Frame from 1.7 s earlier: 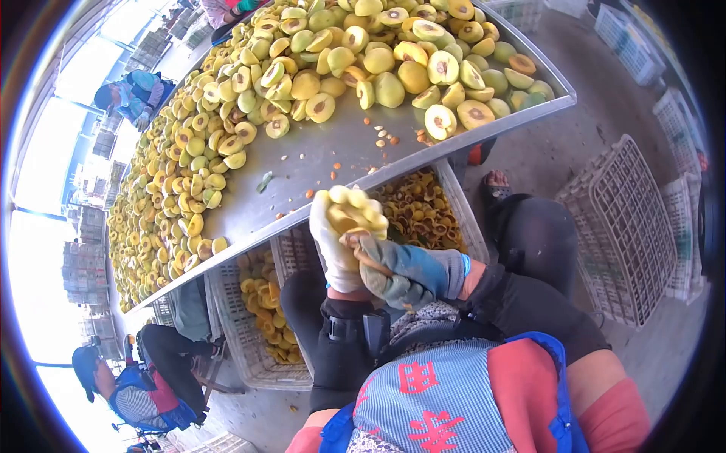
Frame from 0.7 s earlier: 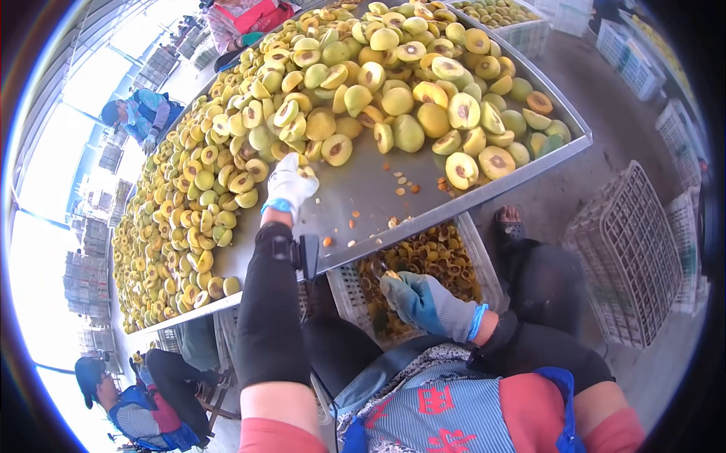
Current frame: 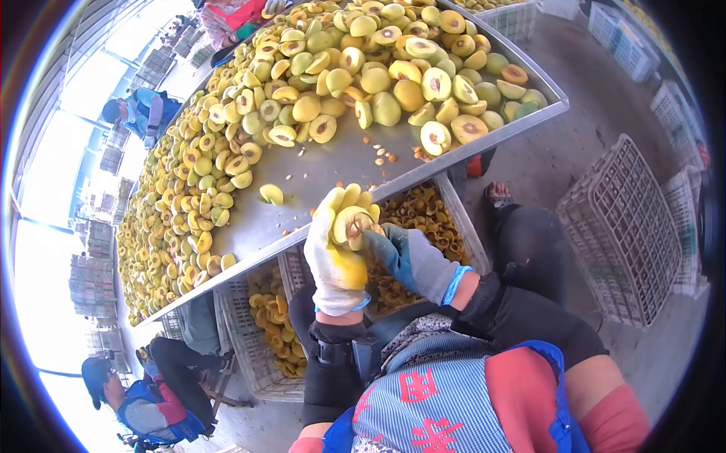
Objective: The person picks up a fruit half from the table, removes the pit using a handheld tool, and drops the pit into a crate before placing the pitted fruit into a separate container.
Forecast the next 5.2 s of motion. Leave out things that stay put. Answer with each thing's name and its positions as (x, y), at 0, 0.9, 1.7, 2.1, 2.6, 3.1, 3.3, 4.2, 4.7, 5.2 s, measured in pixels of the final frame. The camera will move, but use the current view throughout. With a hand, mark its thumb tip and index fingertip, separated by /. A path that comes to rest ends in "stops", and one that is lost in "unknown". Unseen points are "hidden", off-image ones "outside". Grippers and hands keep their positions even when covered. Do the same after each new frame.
metal loop pitting tool: (368, 226) (359, 244) (365, 245) (368, 250) (359, 260) (356, 266) (355, 268) (368, 237) (366, 232) (369, 218)
yellow-green peach half: (351, 225) (353, 239) (357, 239) (362, 245) (356, 252) (360, 249) (358, 256) hidden hidden hidden
pale yellow peach half: (271, 194) (271, 194) (271, 194) (271, 194) (271, 194) (271, 194) (271, 194) (305, 196) (340, 235) (350, 240)
left hand: (321, 207)/(338, 190) (334, 217)/(349, 211) (326, 219)/(343, 211) (334, 226)/(353, 218) (333, 222)/(360, 219) (336, 223)/(360, 219) (337, 223)/(364, 225) (316, 194)/(298, 186) (336, 218)/(330, 205) (365, 230)/(347, 203)
right hand: (367, 240)/(365, 239) (358, 254)/(348, 269) (362, 256)/(351, 262) (365, 261)/(353, 268) (362, 263)/(367, 300) (363, 261)/(379, 298) (364, 263)/(388, 306) (374, 245)/(364, 259) (365, 247)/(361, 248) (366, 239)/(369, 220)

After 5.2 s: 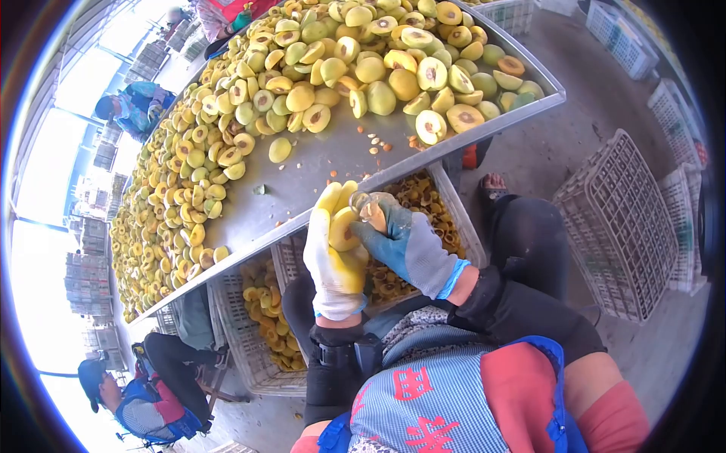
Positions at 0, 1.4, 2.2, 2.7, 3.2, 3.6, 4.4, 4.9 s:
metal loop pitting tool: (363, 206) (345, 248) (352, 244) (341, 194) (331, 199) (340, 214) (341, 232) (342, 245)
pale yellow peach half: (344, 229) (347, 239) (226, 280) hidden hidden hidden hidden hidden
yellow-green peach half: (279, 149) (279, 149) (279, 149) (279, 140) (319, 197) (326, 208) (340, 215) (231, 268)
left hand: (359, 219)/(341, 191) (329, 214)/(352, 215) (227, 272)/(223, 266) (294, 143)/(279, 134) (285, 176)/(320, 167) (290, 190)/(324, 175) (317, 185)/(343, 184) (232, 259)/(232, 254)
right hand: (360, 228)/(364, 209) (356, 250)/(369, 290) (359, 242)/(373, 287) (345, 201)/(341, 224) (328, 212)/(329, 211) (335, 226)/(336, 231) (340, 233)/(351, 266) (349, 233)/(359, 280)

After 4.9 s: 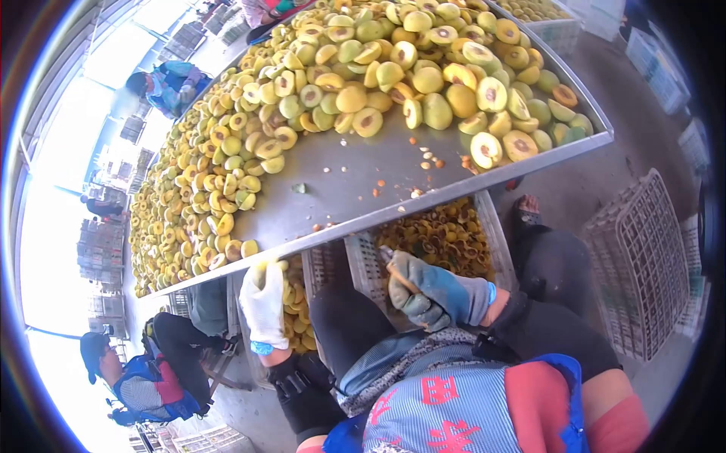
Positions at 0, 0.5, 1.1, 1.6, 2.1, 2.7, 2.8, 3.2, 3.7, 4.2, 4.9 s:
metal loop pitting tool: (392, 264) (377, 236) (385, 226) (395, 232) (392, 238) (389, 243) (389, 242) hidden hidden hidden hidden
golden yellow peach half: (269, 148) (269, 147) (357, 219) (382, 230) (387, 235) (394, 234) (395, 234) (404, 236) (410, 242) (397, 248) (396, 252)
left hand: (267, 260)/(266, 254) (280, 150)/(265, 151) (332, 202)/(345, 191) (355, 207)/(369, 198) (359, 218)/(373, 204) (372, 206)/(402, 213) (372, 205)/(403, 213) (381, 205)/(413, 218) (388, 210)/(423, 227) (369, 216)/(402, 231) (365, 219)/(404, 232)
right hand: (402, 254)/(404, 301) (386, 246)/(387, 276) (386, 242)/(382, 242) (392, 246)/(388, 248) (397, 241)/(389, 282) (394, 250)/(382, 287) (393, 250)/(380, 287) (400, 251)/(397, 290) (406, 252)/(412, 299) (398, 264)/(402, 307) (395, 267)/(403, 306)

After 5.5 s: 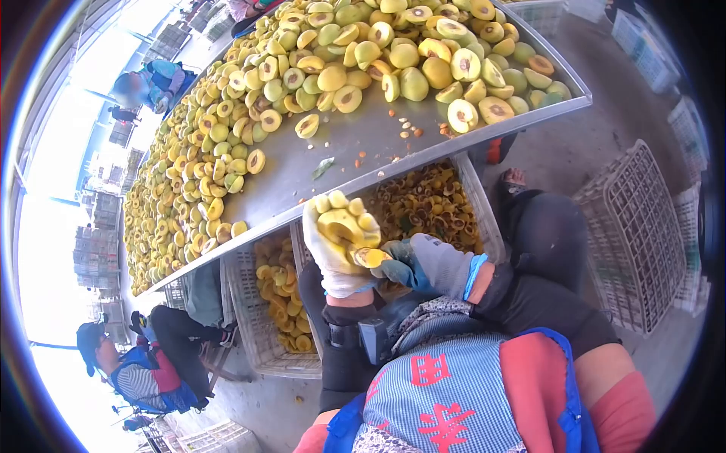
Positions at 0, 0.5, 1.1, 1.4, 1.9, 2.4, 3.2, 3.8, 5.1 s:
metal loop pitting tool: (370, 259) (381, 208) (390, 193) (396, 197) (371, 216) (376, 227) (378, 226) (379, 225) (380, 204)
golden yellow peach half: (341, 226) (208, 260) hidden hidden hidden hidden hidden hidden hidden
yellow peach half: (256, 161) (256, 161) (269, 150) (282, 171) (361, 213) (370, 221) (381, 225) (228, 236) hidden
yellow peach half: (306, 126) (306, 126) (306, 126) (306, 126) (306, 126) (306, 126) (306, 126) (306, 126) (373, 196)
left hand: (313, 200)/(327, 203) (217, 246)/(207, 243) (279, 155)/(273, 145) (292, 164)/(285, 152) (318, 188)/(357, 180) (337, 194)/(368, 195) (361, 193)/(387, 212) (241, 221)/(235, 216) (347, 175)/(372, 164)
right hand: (376, 267)/(379, 267) (386, 221)/(403, 217) (395, 205)/(407, 202) (396, 208)/(404, 211) (375, 231)/(377, 228) (374, 238)/(373, 245) (388, 232)/(400, 278) (388, 225)/(397, 272) (381, 216)/(385, 218)

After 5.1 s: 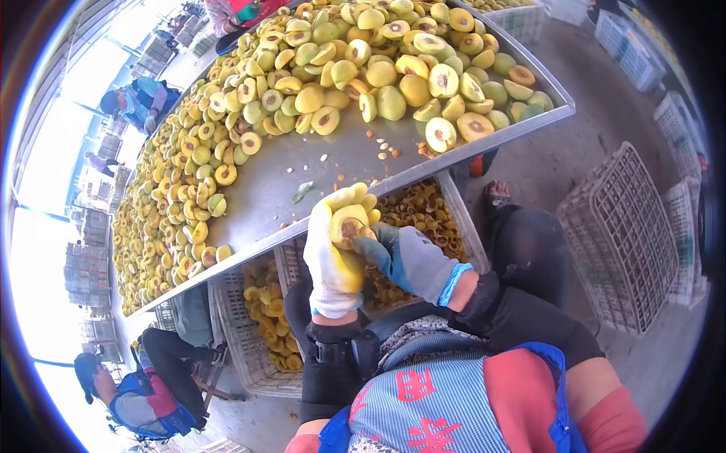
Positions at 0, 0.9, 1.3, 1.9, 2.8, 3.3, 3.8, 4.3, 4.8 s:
metal loop pitting tool: (357, 231) (358, 243) (360, 246) (367, 236) (343, 283) (370, 217) (373, 207) (357, 209) (359, 227)
yellow peach half: (348, 225) (348, 237) (351, 240) (357, 230) (321, 256) hidden hidden hidden hidden
yellow peach half: (324, 120) (324, 120) (324, 120) (324, 120) (324, 120) (324, 120) (323, 121) (345, 204) (348, 223)
left hand: (321, 205)/(346, 192) (308, 216)/(353, 207) (311, 218)/(358, 210) (339, 219)/(347, 195) (281, 227)/(303, 239) (243, 193)/(234, 183) (330, 127)/(323, 112) (329, 182)/(341, 178) (309, 200)/(345, 191)
right hand: (357, 245)/(364, 244) (357, 258)/(369, 251) (360, 262)/(368, 253) (367, 254)/(360, 253) (352, 289)/(360, 310) (370, 223)/(374, 255) (381, 208)/(380, 252) (360, 223)/(355, 224) (355, 240)/(359, 241)

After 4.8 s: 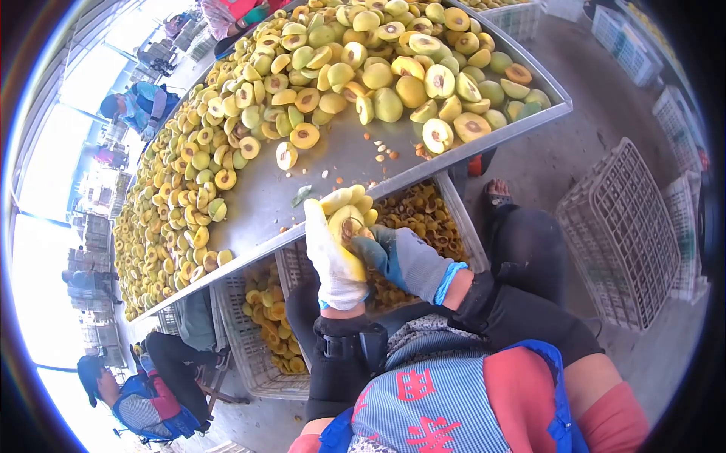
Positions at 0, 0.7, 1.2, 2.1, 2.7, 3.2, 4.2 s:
metal loop pitting tool: (357, 230) (355, 240) (353, 252) (363, 229) (362, 213) (357, 230) (354, 245)
yellow peach half: (346, 226) (344, 236) (352, 242) (204, 271) hidden hidden hidden
yellow peach half: (286, 155) (286, 155) (286, 155) (286, 155) (310, 162) (344, 232) (353, 238)
left hand: (307, 204)/(343, 195) (304, 218)/(338, 208) (323, 213)/(362, 222) (219, 258)/(209, 255) (315, 151)/(308, 151) (316, 207)/(335, 194) (328, 217)/(349, 214)
right hand: (353, 243)/(357, 244) (353, 254)/(347, 255) (356, 261)/(354, 276) (366, 232)/(372, 277) (362, 232)/(358, 234) (354, 249)/(352, 244) (355, 256)/(352, 270)

